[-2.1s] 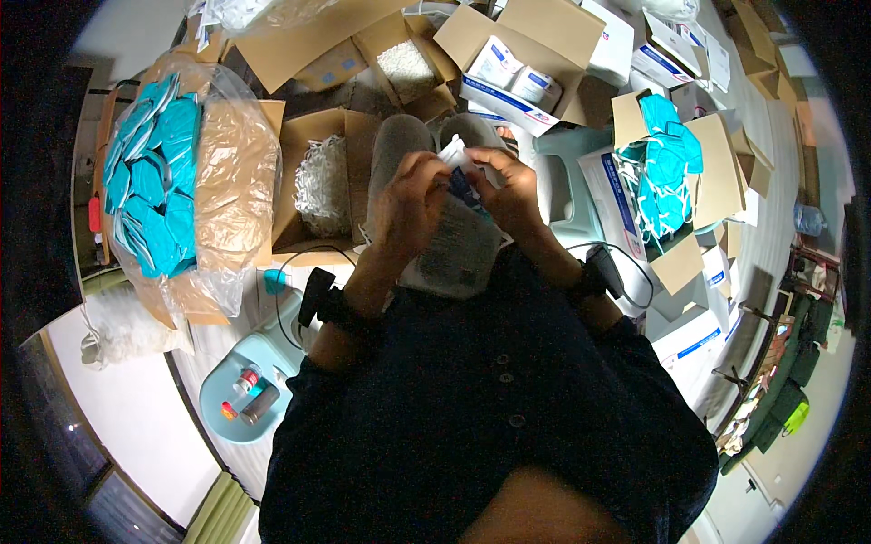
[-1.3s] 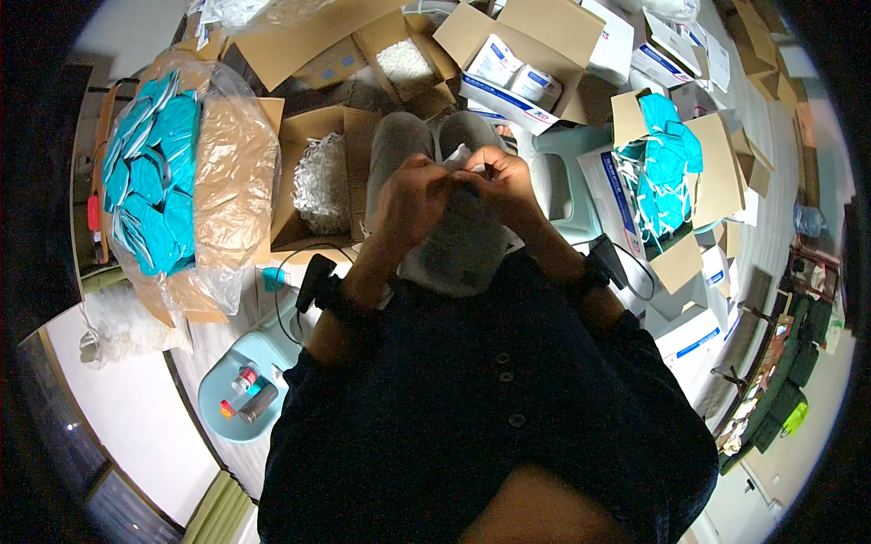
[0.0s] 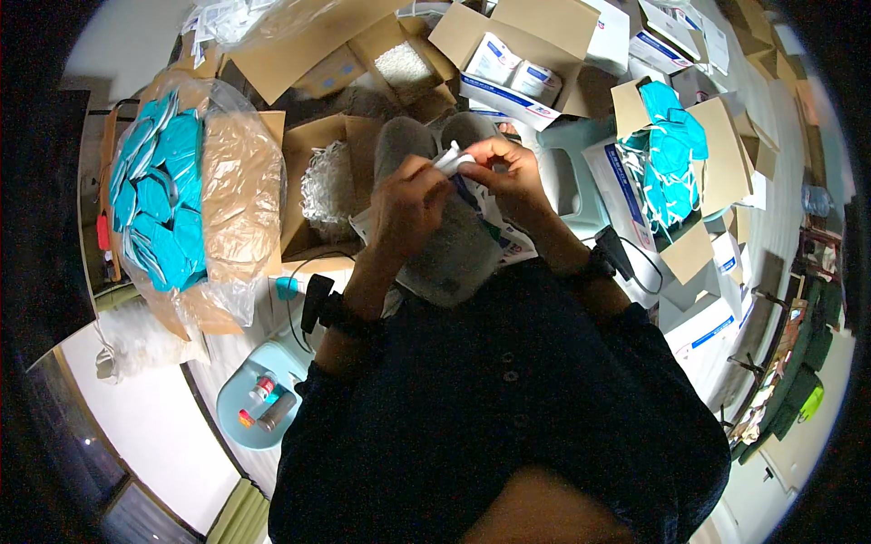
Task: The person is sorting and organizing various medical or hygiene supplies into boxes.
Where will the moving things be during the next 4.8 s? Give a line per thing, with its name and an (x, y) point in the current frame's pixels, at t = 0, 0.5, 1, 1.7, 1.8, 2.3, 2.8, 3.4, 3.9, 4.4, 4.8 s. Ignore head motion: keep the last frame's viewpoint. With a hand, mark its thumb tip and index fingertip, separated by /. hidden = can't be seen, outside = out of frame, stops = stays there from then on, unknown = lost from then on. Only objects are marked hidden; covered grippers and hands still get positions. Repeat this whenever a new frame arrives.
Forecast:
first bunch of white mask pouches: (448, 237) (441, 240) (462, 241) (461, 243) (463, 244) (461, 246) (483, 253) (417, 222) (422, 206) (611, 126) (664, 151)
left hand: (445, 185)/(440, 184) (442, 188)/(435, 172) (456, 198)/(461, 197) (457, 187)/(455, 180) (454, 177)/(449, 167) (443, 191)/(446, 186) (459, 224)/(463, 216) (408, 167)/(400, 170) (417, 172)/(431, 165) (582, 78)/(594, 94) (632, 105)/(640, 120)
right hand: (464, 169)/(467, 166) (467, 180)/(468, 172) (464, 153)/(469, 159) (465, 159)/(463, 164) (459, 168)/(462, 170) (444, 165)/(453, 172) (474, 159)/(475, 160) (448, 246)/(438, 214) (469, 227)/(444, 186) (652, 158)/(649, 124) (685, 176)/(698, 129)

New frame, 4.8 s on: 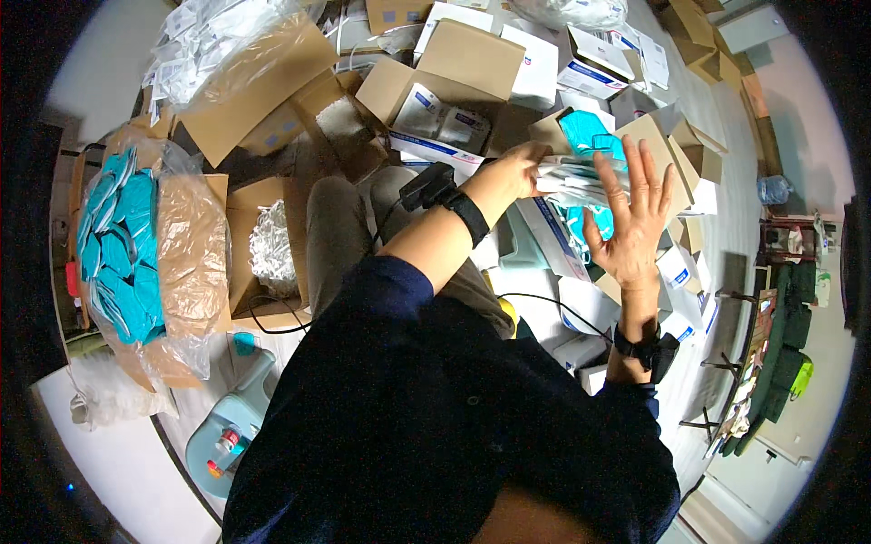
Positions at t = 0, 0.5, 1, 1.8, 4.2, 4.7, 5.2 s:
first bunch of white mask pouches: (577, 180) (586, 174) (610, 166) (672, 161) (502, 136) (461, 146) (492, 134)
teal mask with white straps: hidden hidden hidden hidden (467, 113) (421, 125) (216, 209)
left hand: (546, 137)/(557, 151) (551, 129)/(559, 143) (517, 141)/(514, 155) (585, 212)/(578, 194) (426, 137)/(412, 118) (388, 159)/(377, 136) (164, 192)/(176, 178)
right hand: (595, 203)/(600, 152) (623, 192)/(619, 173) (656, 176)/(656, 164) (711, 191)/(710, 186) unknown

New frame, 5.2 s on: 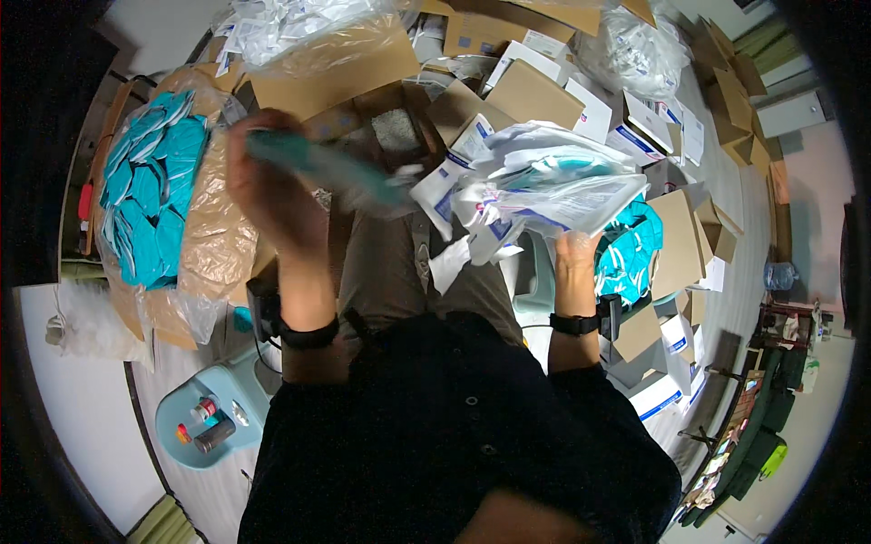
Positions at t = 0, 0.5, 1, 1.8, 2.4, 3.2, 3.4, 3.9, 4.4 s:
first bunch of white mask pouches: (558, 184) (553, 196) (531, 206) (593, 203) (462, 169) (263, 70) outside (298, 32) (291, 31)
teal mask with white straps: (333, 170) (451, 265) (443, 276) (423, 318) (408, 315) stops
teal mask with white straps: (565, 167) (545, 175) (493, 183) (446, 303) (460, 286) stops
left hand: (278, 132)/(294, 124) (485, 194)/(480, 171) (479, 212)/(463, 188) (446, 276)/(430, 261) (456, 237)/(438, 181) (273, 105)/(268, 98) (267, 29)/(268, 17) (295, 52)/(294, 51) (293, 47)/(283, 56)
right hand: (596, 188)/(586, 173) (580, 191)/(573, 174) (551, 193)/(549, 181) (580, 212)/(564, 200) (479, 200)/(467, 201) (407, 306)/(396, 265) (415, 307)/(402, 288) (499, 166)/(510, 172) (492, 182)/(523, 187)

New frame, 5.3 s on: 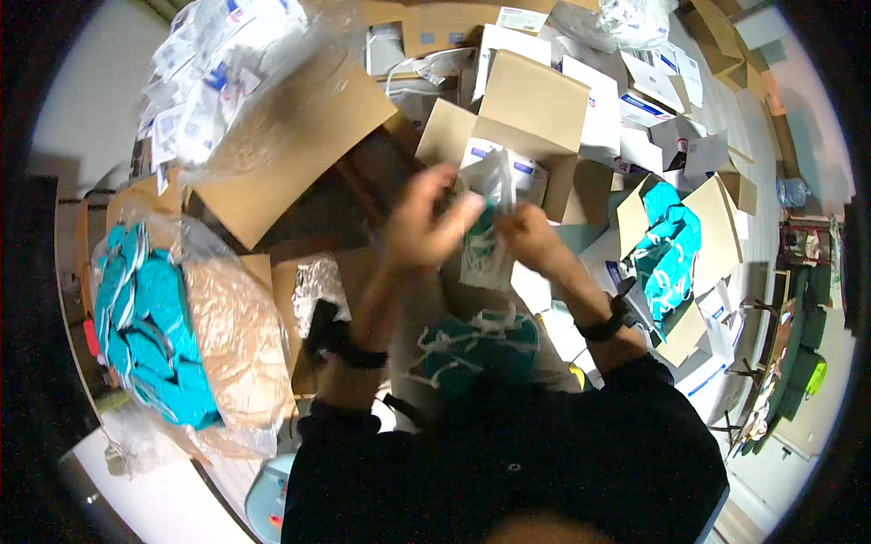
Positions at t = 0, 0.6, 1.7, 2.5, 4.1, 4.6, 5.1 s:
second bunch of white mask pouches: (489, 222) (468, 350) (458, 366) (482, 368) (498, 394) (492, 400) (474, 403)
left hand: (455, 200)/(433, 174) (464, 319)/(465, 299) (452, 330)/(453, 308) (475, 378)/(487, 372) (501, 398)/(501, 396) (482, 380)/(476, 377) (472, 369)/(468, 366)
right hand: (503, 233)/(503, 228) (501, 319)/(503, 318) (511, 333)/(511, 310) (475, 279)/(483, 280) (476, 300)/(485, 301) (489, 325)/(481, 311) (467, 342)/(472, 341)

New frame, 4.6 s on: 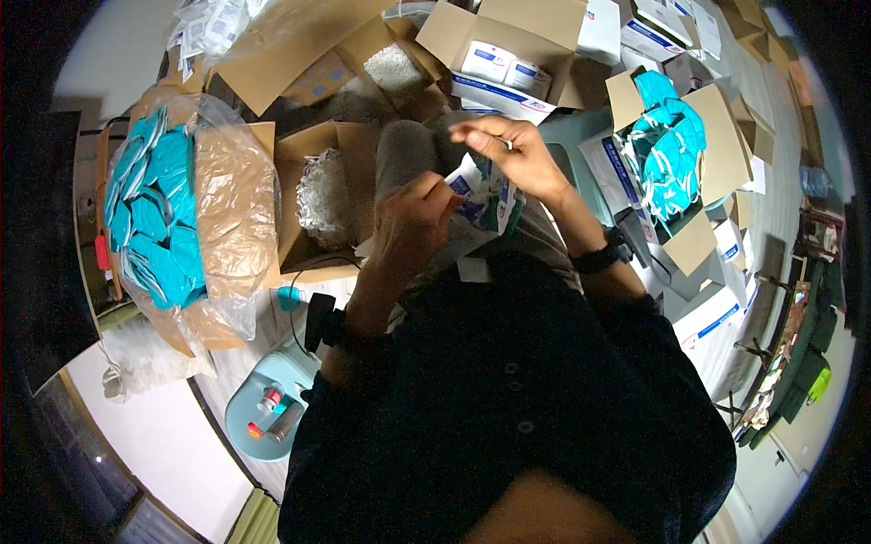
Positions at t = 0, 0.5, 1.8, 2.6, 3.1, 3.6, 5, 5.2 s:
second bunch of white mask pouches: (465, 218) (448, 226) (435, 234) (427, 221) (458, 245) (510, 219) (629, 101) (523, 93)
bunch of teal masks: hidden hidden hidden hidden hidden (421, 247) (488, 222) (471, 222)
left hand: (457, 200)/(451, 195) (447, 188)/(443, 184) (418, 188)/(415, 186) (406, 193)/(422, 204) (391, 166)/(437, 180) (403, 155)/(455, 172) (456, 218)/(444, 172) (493, 221)/(444, 131)
right hand: (468, 147)/(460, 134) (444, 161)/(451, 166) (519, 144)/(500, 158) (472, 243)/(452, 220) (517, 265)/(508, 251) (577, 208)/(575, 196) (627, 151)/(627, 155) (568, 139)/(561, 139)

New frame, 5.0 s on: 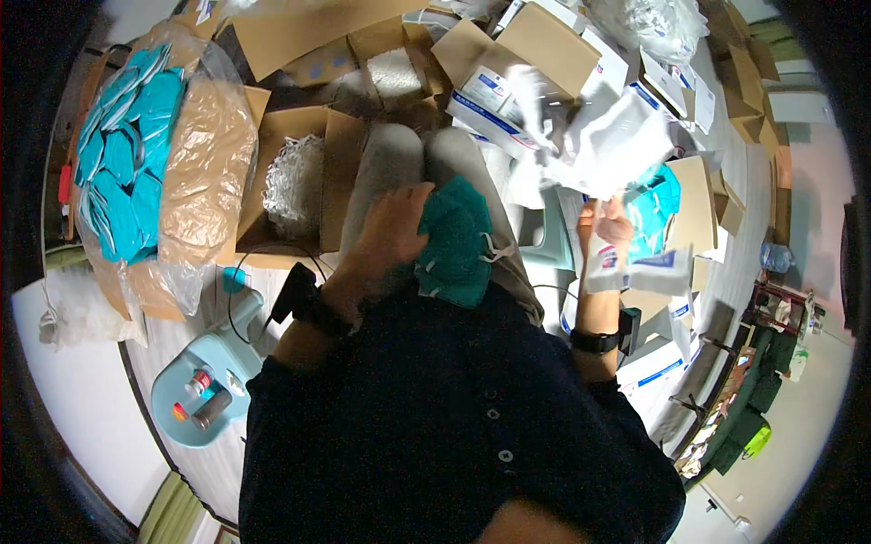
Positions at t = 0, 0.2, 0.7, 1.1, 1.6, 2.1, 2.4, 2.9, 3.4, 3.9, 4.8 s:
second bunch of white mask pouches: (612, 152) (514, 125) (438, 119) outside outside stops
third bunch of white mask pouches: (518, 112) (518, 112) (518, 112) (518, 112) (518, 112) (517, 125) (525, 120) (503, 64) (424, 117) (421, 215) (427, 204)
left hand: (426, 232)/(424, 184) (466, 240)/(436, 143) (415, 126)/(402, 114) outside (375, 49)/(364, 23) (422, 133)/(415, 124) (419, 134)/(415, 125) (434, 108)/(421, 91) (422, 114)/(428, 97) (430, 175)/(434, 163) (440, 222)/(431, 220)
right hand: (601, 198)/(600, 201) (549, 177)/(542, 175) (491, 155)/(484, 169) (538, 135)/(521, 141) (518, 114)/(514, 123) (492, 136)/(496, 140) (505, 134)/(509, 135) (497, 91)/(504, 69) (466, 103)/(478, 69) (441, 160)/(443, 160) (451, 129)/(451, 135)

